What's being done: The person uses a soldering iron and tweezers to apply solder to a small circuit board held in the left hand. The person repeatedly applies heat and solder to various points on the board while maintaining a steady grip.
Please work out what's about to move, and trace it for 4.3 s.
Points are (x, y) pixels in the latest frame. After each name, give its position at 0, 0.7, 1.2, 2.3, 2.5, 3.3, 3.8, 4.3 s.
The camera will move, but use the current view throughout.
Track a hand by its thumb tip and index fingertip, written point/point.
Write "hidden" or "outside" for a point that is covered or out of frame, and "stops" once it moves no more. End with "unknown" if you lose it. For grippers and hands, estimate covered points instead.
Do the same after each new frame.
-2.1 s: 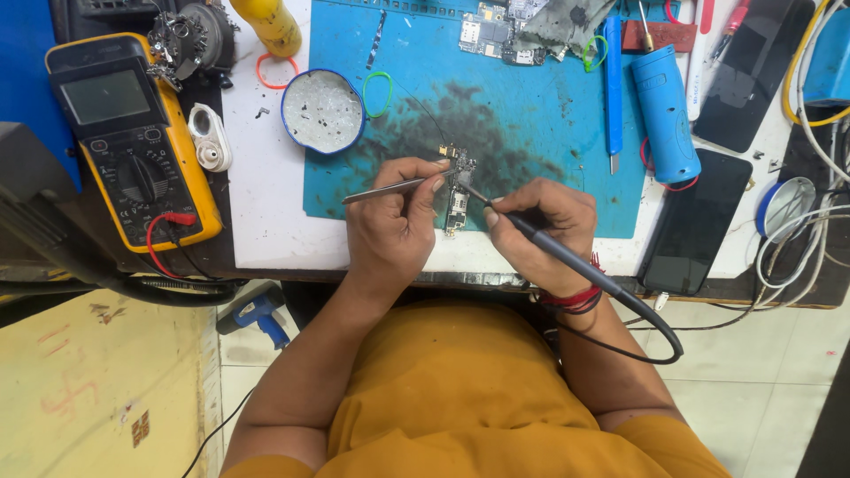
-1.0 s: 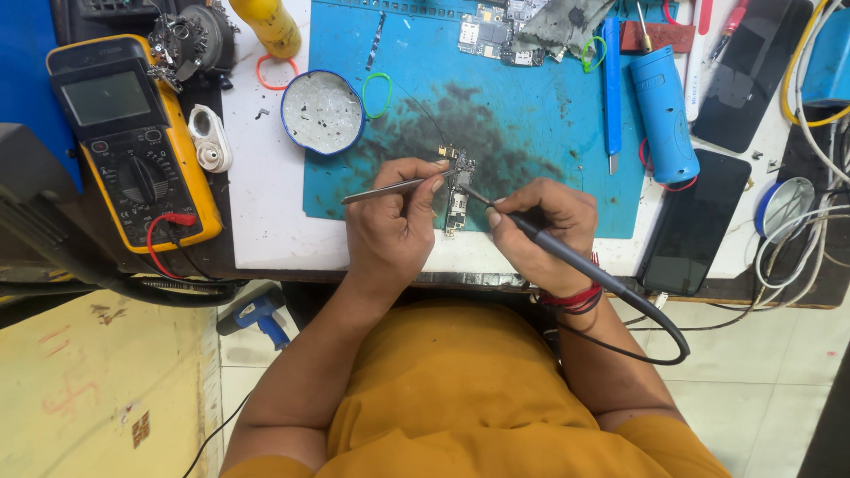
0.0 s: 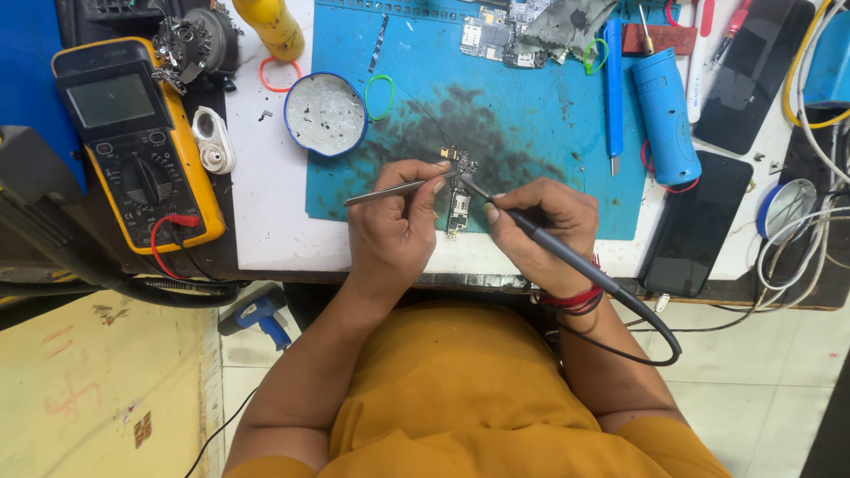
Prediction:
dark grey soldering iron: (545, 239) (544, 239) (543, 239) (486, 241) (498, 241) (539, 256) stops
metal tweezers: (397, 190) (397, 190) (396, 190) (361, 193) (359, 192) (412, 197) stops
left hand: (437, 178)/(436, 171) (437, 177)/(435, 169) (437, 178)/(435, 170) (401, 183)/(390, 170) (403, 183)/(391, 168) (451, 189)/(449, 184) stops
right hand: (493, 208)/(502, 204) (492, 208)/(501, 204) (493, 207)/(500, 202) (455, 207)/(452, 183) (466, 204)/(475, 168) (500, 215)/(512, 213) stops

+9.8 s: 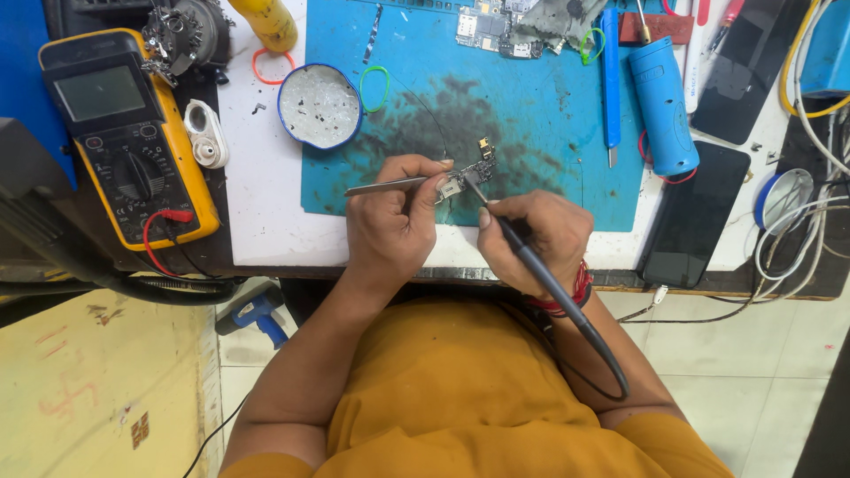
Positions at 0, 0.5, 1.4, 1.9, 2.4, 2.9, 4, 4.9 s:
dark grey soldering iron: (525, 252) (525, 253) (528, 257) (534, 257) (499, 239) (557, 246) (542, 248) (543, 248)
metal tweezers: (401, 183) (401, 184) (401, 184) (402, 182) (360, 188) (390, 183) (399, 181) (400, 181)
left hand: (440, 175)/(437, 167) (440, 175)/(438, 167) (440, 175)/(438, 167) (441, 174)/(440, 169) (411, 176)/(402, 163) (438, 176)/(439, 171) stops
right hand: (487, 210)/(501, 208) (485, 212)/(499, 209) (487, 217)/(500, 214) (496, 210)/(507, 206) (476, 198)/(474, 164) (514, 199)/(526, 184) (494, 213)/(504, 210) (496, 210)/(506, 209)

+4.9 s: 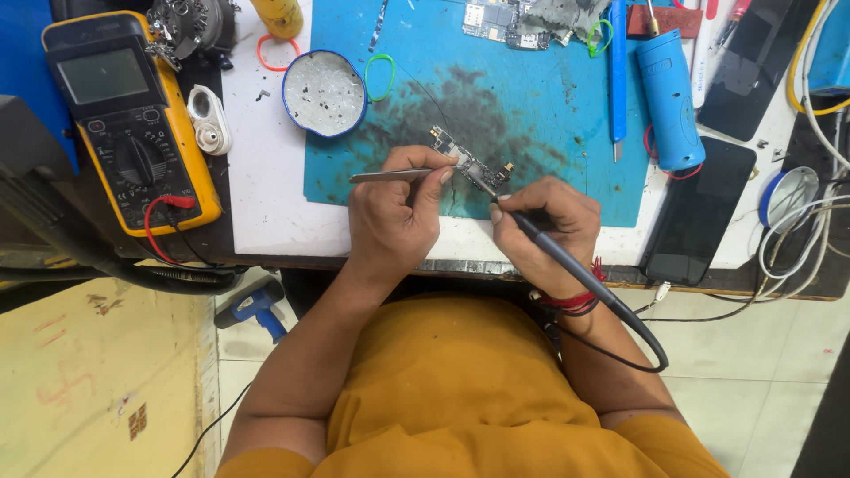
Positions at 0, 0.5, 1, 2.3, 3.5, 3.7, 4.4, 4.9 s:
dark grey soldering iron: (546, 244) (547, 240) (548, 238) (547, 245) (550, 243) (557, 244) (513, 242) (514, 230)
small narrow circuit board: (470, 163) (470, 163) (469, 164) (470, 165) (470, 164) (470, 164) (504, 154) (488, 156)
right hand: (500, 206)/(510, 205) (501, 204)/(511, 200) (503, 200)/(513, 198) (500, 205)/(509, 204) (502, 208)/(509, 205) (509, 204)/(514, 195) (487, 197)/(492, 175) (510, 188)/(498, 152)

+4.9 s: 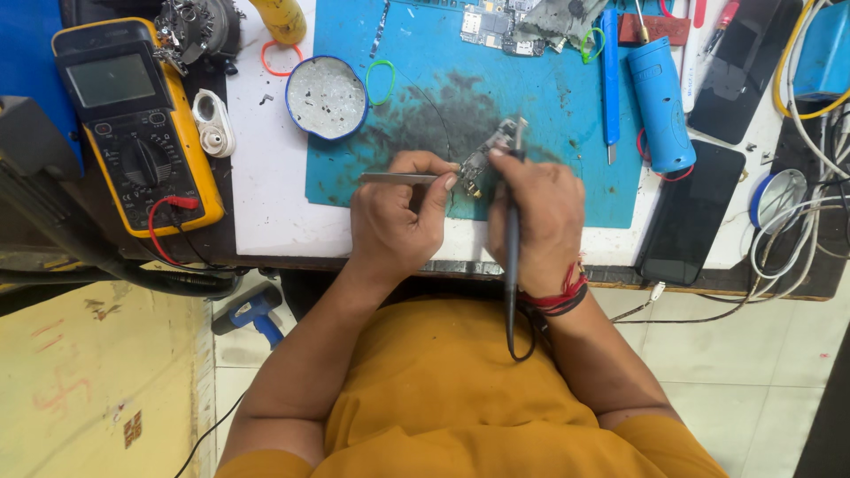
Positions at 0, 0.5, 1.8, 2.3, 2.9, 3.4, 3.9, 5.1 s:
dark grey soldering iron: (513, 228) (566, 233) (542, 233) (543, 234) stops
metal tweezers: (410, 178) (391, 173) (404, 175) stops
right hand: (508, 188)/(496, 153) (524, 193)/(526, 163) (495, 203)/(505, 197) stops

